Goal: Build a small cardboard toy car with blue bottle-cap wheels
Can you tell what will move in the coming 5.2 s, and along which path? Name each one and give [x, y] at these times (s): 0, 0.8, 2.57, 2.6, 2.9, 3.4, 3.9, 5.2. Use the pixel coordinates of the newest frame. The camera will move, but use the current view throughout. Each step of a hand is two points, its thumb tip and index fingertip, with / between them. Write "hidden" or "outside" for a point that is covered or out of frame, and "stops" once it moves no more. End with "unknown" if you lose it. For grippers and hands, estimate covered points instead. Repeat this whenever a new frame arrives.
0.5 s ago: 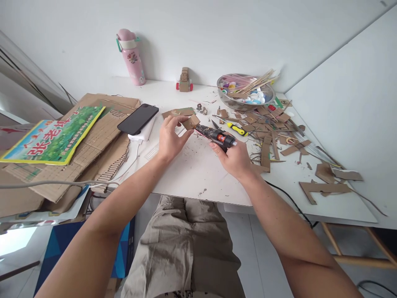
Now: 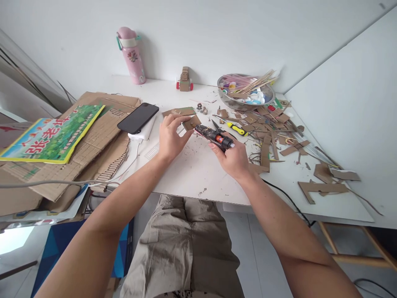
small folded cardboard chassis: [191, 123] [192, 122] [196, 132] [195, 133] stops
black hot glue gun: [216, 137] [218, 137] [272, 153] [273, 153] [276, 156] stops
left hand: [188, 128]/[189, 118] [190, 129]/[189, 118] [188, 138]/[189, 128] [187, 139]/[188, 129] [185, 142]/[189, 131] [189, 139]/[192, 129] [189, 139]/[192, 129] [195, 128]/[189, 115]

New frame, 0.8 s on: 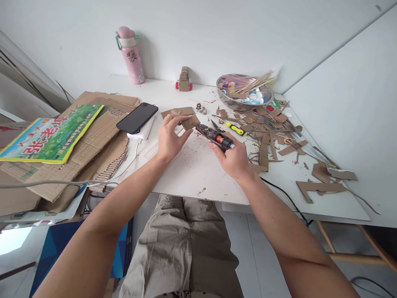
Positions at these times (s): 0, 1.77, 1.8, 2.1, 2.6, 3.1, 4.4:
small folded cardboard chassis: [190, 123] [195, 132] [194, 133] stops
black hot glue gun: [216, 137] [270, 153] [271, 153] [274, 156] stops
left hand: [188, 129]/[188, 118] [187, 138]/[187, 128] [186, 139]/[187, 129] [183, 142]/[188, 131] [188, 139]/[191, 129] [188, 139]/[190, 129] [194, 128]/[188, 115]

